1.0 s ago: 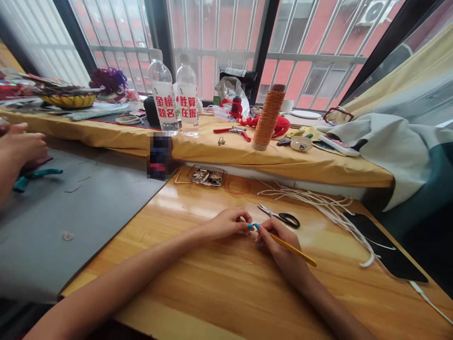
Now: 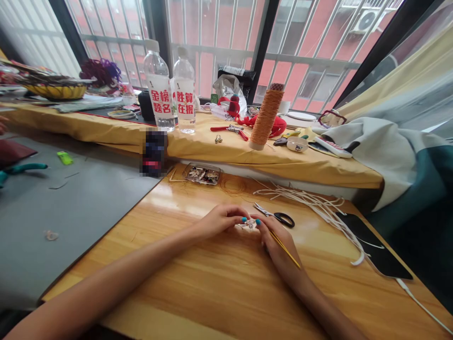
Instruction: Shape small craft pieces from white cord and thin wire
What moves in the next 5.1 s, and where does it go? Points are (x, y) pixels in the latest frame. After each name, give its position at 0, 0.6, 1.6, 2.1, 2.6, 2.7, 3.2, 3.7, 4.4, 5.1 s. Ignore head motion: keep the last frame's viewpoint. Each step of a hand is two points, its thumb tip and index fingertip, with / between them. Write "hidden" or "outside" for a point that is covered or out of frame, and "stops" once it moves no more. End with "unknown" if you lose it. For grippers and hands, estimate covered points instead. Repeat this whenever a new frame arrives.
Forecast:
yellow tweezers: (280, 245) (280, 246) (302, 249) (294, 247) (286, 253) (285, 254) (280, 257) (278, 257) (277, 258) (271, 263)
left hand: (246, 220)/(249, 221) (246, 226)/(250, 227) (247, 221)/(242, 222) (248, 225)/(243, 227) (247, 222)/(245, 225) (246, 221)/(244, 225) (247, 224)/(243, 228) stops
right hand: (260, 222)/(252, 217) (255, 226)/(250, 231) (281, 218)/(263, 221) (267, 223)/(266, 221) (261, 228)/(262, 220) (261, 228)/(264, 223) (257, 230)/(265, 229) (257, 231)/(261, 228) (256, 232)/(261, 233) (252, 233)/(253, 235)

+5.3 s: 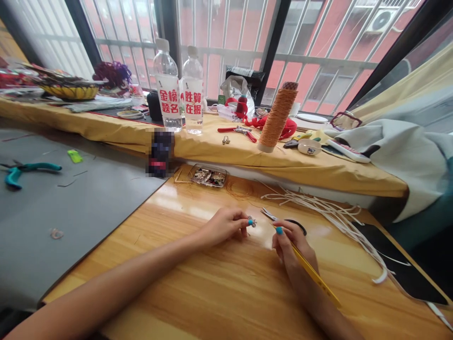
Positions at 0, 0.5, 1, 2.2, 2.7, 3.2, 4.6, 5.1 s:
yellow tweezers: (306, 265) (291, 259) (287, 253) (301, 247) (295, 243) (292, 247) (292, 257) (293, 253)
small white cord craft piece: (253, 223) (258, 233) (253, 246) (253, 251) stops
left hand: (251, 222)/(249, 229) (254, 229)/(251, 241) (249, 234)/(252, 232) (250, 251)/(253, 247) (250, 249)/(254, 250) (248, 249)/(253, 254) (248, 251)/(253, 255) (245, 247)/(253, 255)
right hand: (276, 230)/(270, 227) (265, 234)/(256, 233) (265, 235)/(261, 236) (267, 234)/(273, 236) (266, 236)/(274, 246) (262, 239)/(272, 249) (260, 240)/(271, 256) (261, 240)/(272, 254)

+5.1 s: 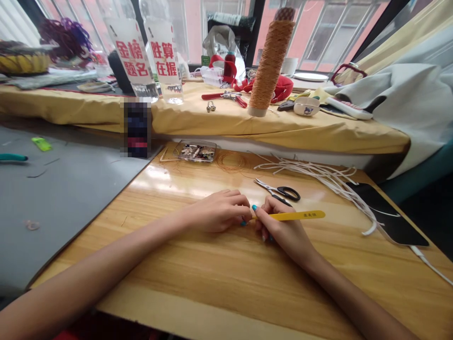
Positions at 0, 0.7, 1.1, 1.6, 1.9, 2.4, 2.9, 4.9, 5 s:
yellow tweezers: (287, 216) (299, 210) (283, 222) (283, 220) (281, 223) (274, 236) (284, 224) (257, 228) (257, 228)
small white cord craft piece: (247, 221) (243, 208) (241, 200) (245, 202) (247, 203) (246, 205) (247, 198) (241, 194) (243, 196)
left hand: (239, 216)/(247, 223) (240, 210)/(246, 210) (243, 204)/(249, 197) (242, 201)/(257, 196) (247, 200)/(256, 192) (243, 203)/(246, 204) (242, 191)/(249, 192) (244, 195)/(249, 186) (244, 195)/(250, 186)
right hand: (254, 208)/(266, 219) (266, 196)/(272, 208) (250, 209)/(242, 209) (252, 208)/(243, 207) (250, 209)/(242, 208) (252, 210)/(247, 212) (256, 206)/(249, 207) (273, 197)/(270, 181) (262, 196)/(258, 182)

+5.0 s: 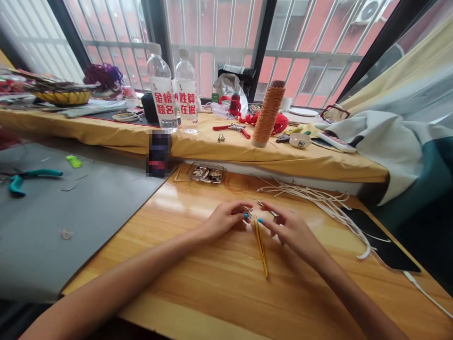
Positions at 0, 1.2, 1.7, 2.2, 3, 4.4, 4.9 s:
thin copper-colored wire: (236, 184) (236, 184) (236, 184) (236, 184) (236, 184) (237, 181) (250, 169)
left hand: (249, 215)/(254, 207) (245, 216)/(252, 210) (245, 217)/(254, 213) (244, 217)/(253, 217) (245, 219)/(255, 214) (245, 219)/(255, 214) (247, 216)/(254, 211)
right hand: (265, 217)/(261, 204) (298, 192)/(293, 193) (214, 168)/(210, 169) (209, 172)/(202, 169) (238, 189)/(236, 191) (249, 180)/(249, 182) (284, 159)/(284, 155)

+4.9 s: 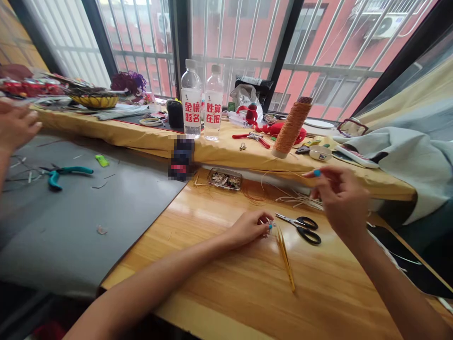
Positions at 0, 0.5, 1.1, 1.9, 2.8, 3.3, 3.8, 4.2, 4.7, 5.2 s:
thin copper-colored wire: (280, 181) (277, 233) (267, 238) (267, 238) (266, 246) (266, 257) (266, 257) (266, 258) (279, 243) (285, 261)
left hand: (269, 227)/(276, 222) (268, 220)/(276, 220) (267, 220)/(270, 219) (268, 221)/(273, 216) (270, 219)/(274, 218) (270, 220)/(274, 214) (272, 224)/(279, 215) (274, 226)/(280, 213) (271, 226)/(277, 217) (271, 227)/(273, 216)
right hand: (317, 174)/(316, 170) (281, 223)/(279, 230) (280, 217)/(275, 220) (275, 220)/(270, 226) (273, 225)/(264, 222) (275, 225)/(264, 223) (278, 221)/(280, 233) (277, 220)/(277, 232) (283, 215)/(276, 208) (277, 222)/(272, 219)

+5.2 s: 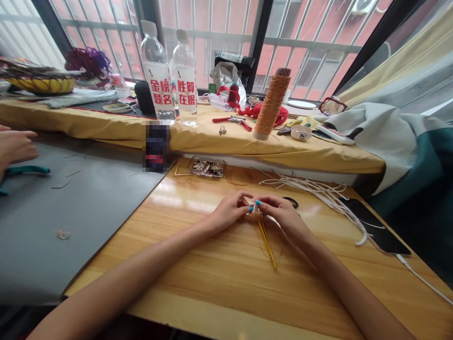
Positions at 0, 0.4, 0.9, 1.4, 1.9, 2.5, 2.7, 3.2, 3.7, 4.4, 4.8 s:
thin copper-colored wire: (265, 241) (249, 244) (246, 232) (247, 223) (249, 214) hidden hidden hidden hidden hidden hidden
left hand: (252, 209)/(254, 199) (250, 206)/(252, 197) (250, 205)/(248, 203) (246, 206)/(250, 205) (249, 199)/(253, 198) (255, 204)/(252, 197) (256, 207)/(252, 194) (254, 202)/(257, 197) (249, 198)/(255, 197) (244, 199)/(249, 198) (244, 200)/(248, 199)

